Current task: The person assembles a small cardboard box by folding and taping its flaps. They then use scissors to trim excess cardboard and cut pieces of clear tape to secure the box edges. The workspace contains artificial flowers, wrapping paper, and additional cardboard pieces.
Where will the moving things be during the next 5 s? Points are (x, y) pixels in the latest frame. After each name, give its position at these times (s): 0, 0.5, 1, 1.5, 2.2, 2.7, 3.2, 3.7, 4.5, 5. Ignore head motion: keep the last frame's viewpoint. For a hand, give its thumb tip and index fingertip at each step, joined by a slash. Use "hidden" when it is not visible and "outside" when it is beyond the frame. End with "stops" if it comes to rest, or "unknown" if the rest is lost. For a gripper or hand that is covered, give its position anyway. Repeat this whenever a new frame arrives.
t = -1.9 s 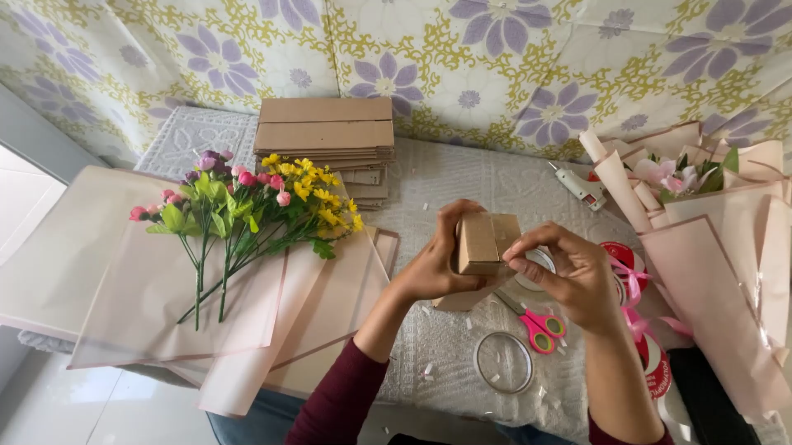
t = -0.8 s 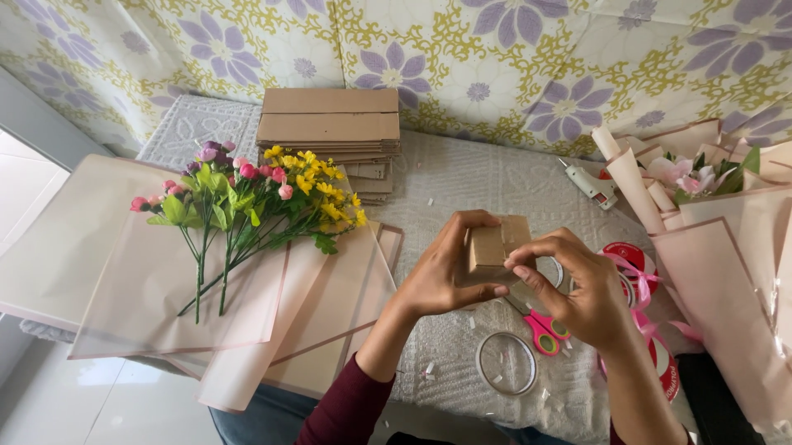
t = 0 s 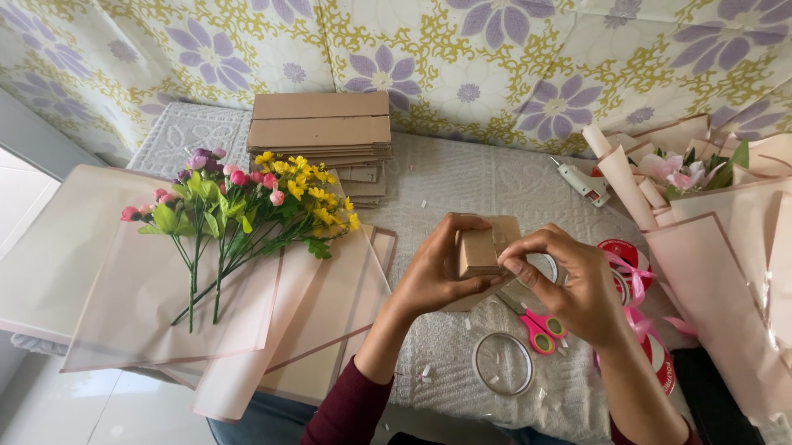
small brown cardboard box: (483, 255) (476, 258) (481, 260) (485, 261) (488, 268) (466, 272) (487, 244) (483, 248) (474, 241) (476, 243)
left hand: (492, 284)/(486, 226) (486, 287)/(484, 229) (492, 290)/(488, 228) (502, 279)/(486, 229) (487, 312)/(451, 211) (425, 261)/(443, 250) (459, 294)/(462, 220) (473, 275)/(468, 227) (469, 267)/(474, 231) (479, 270)/(456, 200)
right hand: (506, 263)/(505, 257) (496, 236)/(499, 242) (489, 241)/(512, 218) (476, 246)/(506, 218) (475, 297)/(528, 229) (453, 345)/(497, 334) (486, 264)/(531, 195) (477, 283)/(530, 233) (473, 277)/(505, 238) (466, 272)/(499, 237)

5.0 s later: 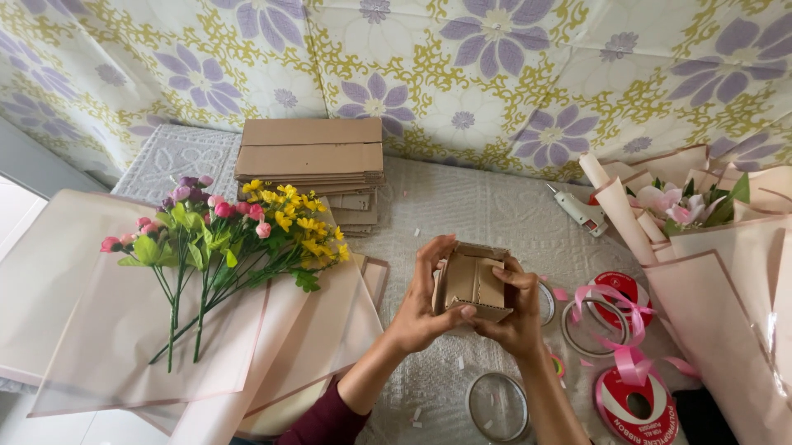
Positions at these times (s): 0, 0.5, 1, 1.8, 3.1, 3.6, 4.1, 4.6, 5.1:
small brown cardboard box: (471, 284) (471, 287) (482, 285) (476, 286) (475, 288) (478, 288) (479, 285) (491, 292) (489, 295)
left hand: (473, 316)/(450, 239) (474, 307)/(447, 246) (481, 327)/(492, 284) (480, 316)/(444, 277) (469, 299)/(437, 289) (472, 302)/(444, 286) (450, 289)/(426, 246) (462, 305)/(466, 257) (474, 318)/(495, 277)
right hand: (461, 313)/(495, 277) (464, 317)/(496, 272) (469, 319)/(523, 276) (460, 315)/(523, 275) (474, 321)/(520, 288) (471, 319)/(512, 261) (475, 318)/(533, 265) (482, 324)/(556, 283) (536, 298)/(555, 262)

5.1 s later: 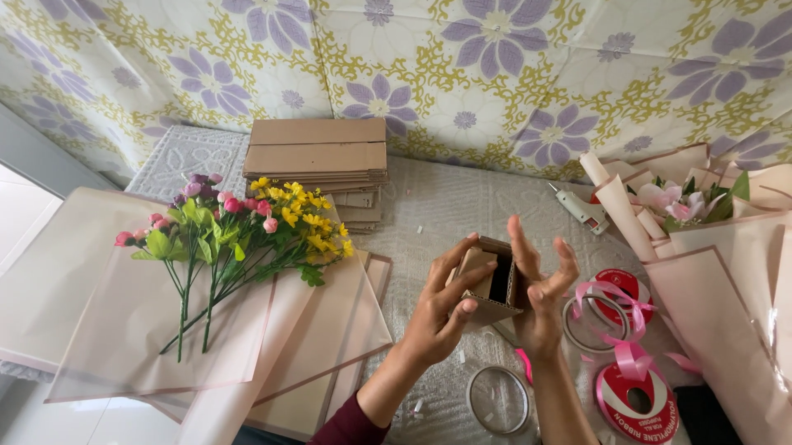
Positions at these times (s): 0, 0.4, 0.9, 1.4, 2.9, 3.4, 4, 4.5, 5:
small brown cardboard box: (486, 282) (485, 283) (481, 286) (475, 293) (480, 298) (479, 294) (478, 289) stops
left hand: (471, 302)/(492, 265) (483, 299)/(482, 253) (481, 293)/(475, 237) (478, 284)/(465, 266) (468, 298)/(473, 269) (466, 286)/(472, 268) (464, 280)/(469, 261) (467, 274)/(465, 251) (472, 282)/(461, 249)
right hand: (532, 285)/(550, 250) (504, 276)/(564, 240) (507, 276)/(558, 248) (516, 279)/(536, 255) (496, 290)/(525, 267) (496, 284)/(523, 262) (497, 278)/(523, 261) (501, 277)/(526, 258) (515, 276)/(527, 255)

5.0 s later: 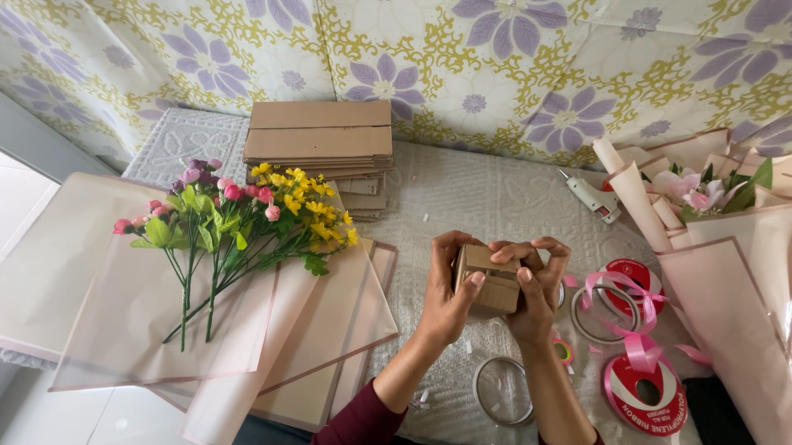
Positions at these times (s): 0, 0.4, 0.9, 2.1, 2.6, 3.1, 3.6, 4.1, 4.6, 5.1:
small brown cardboard box: (488, 279) (492, 278) (481, 264) (473, 242) (464, 242) (464, 246) (474, 255) (476, 257) (480, 259) (481, 260)
pink-handled scissors: (561, 351) (561, 351) (561, 351) (561, 351) (532, 339) (535, 331) (539, 310) stops
left hand: (481, 276)/(469, 241) (488, 286)/(482, 278) (489, 295)/(489, 282) (486, 275)/(429, 235) (480, 275)/(420, 243) (474, 277)/(420, 250) (482, 287)/(437, 255) (479, 289)/(438, 260) stops
right hand: (525, 270)/(538, 248) (538, 245)/(556, 230) (509, 215)/(519, 210) (531, 221)/(521, 210) (557, 367)/(559, 349) (547, 346)/(555, 329) (515, 343)/(526, 312) (516, 340)/(538, 332) (522, 339)/(538, 333) (524, 337)/(533, 329)

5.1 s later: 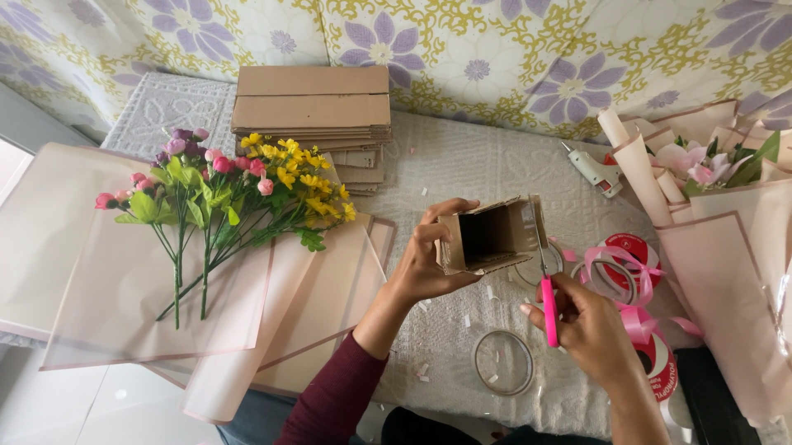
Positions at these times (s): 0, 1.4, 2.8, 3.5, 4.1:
small brown cardboard box: (488, 237) (491, 247) (497, 231) (504, 229) (503, 233)
left hand: (484, 268)/(447, 239) (493, 274)/(455, 242) (528, 265)/(493, 208) (533, 259)/(507, 199) (534, 269)/(507, 211)
right hand: (526, 314)/(534, 305) (525, 297)/(546, 294) (520, 327)/(561, 298) (531, 325)/(567, 293) (541, 332)/(565, 312)

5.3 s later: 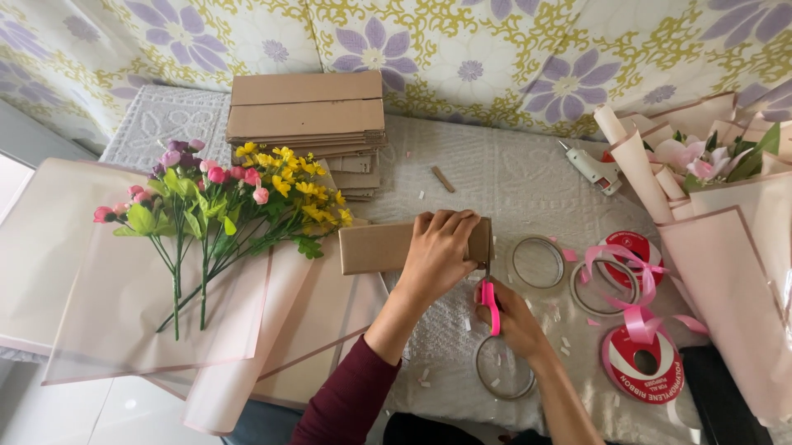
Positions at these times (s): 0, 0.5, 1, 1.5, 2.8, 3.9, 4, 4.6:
small brown cardboard box: (415, 246) (415, 245) (416, 245) (415, 249) (415, 252) (411, 249) (415, 244) (464, 245)
pink-handled scissors: (488, 286) (485, 285) (486, 285) (483, 284) (488, 278) (500, 275) (497, 277) (498, 296)
left hand: (470, 264)/(476, 219) (468, 261)/(473, 218) (474, 264)/(476, 219) (468, 269)/(472, 223) (472, 268)/(471, 224) (470, 272)/(475, 224) (475, 272)/(479, 218) (451, 279)/(444, 226)
right hand: (472, 308)/(474, 302) (465, 312)/(474, 311) (467, 309)/(477, 311) (459, 307)/(473, 309) (468, 300)/(486, 302) (483, 298)/(491, 296) (501, 305)/(510, 286) (507, 307)/(506, 294)

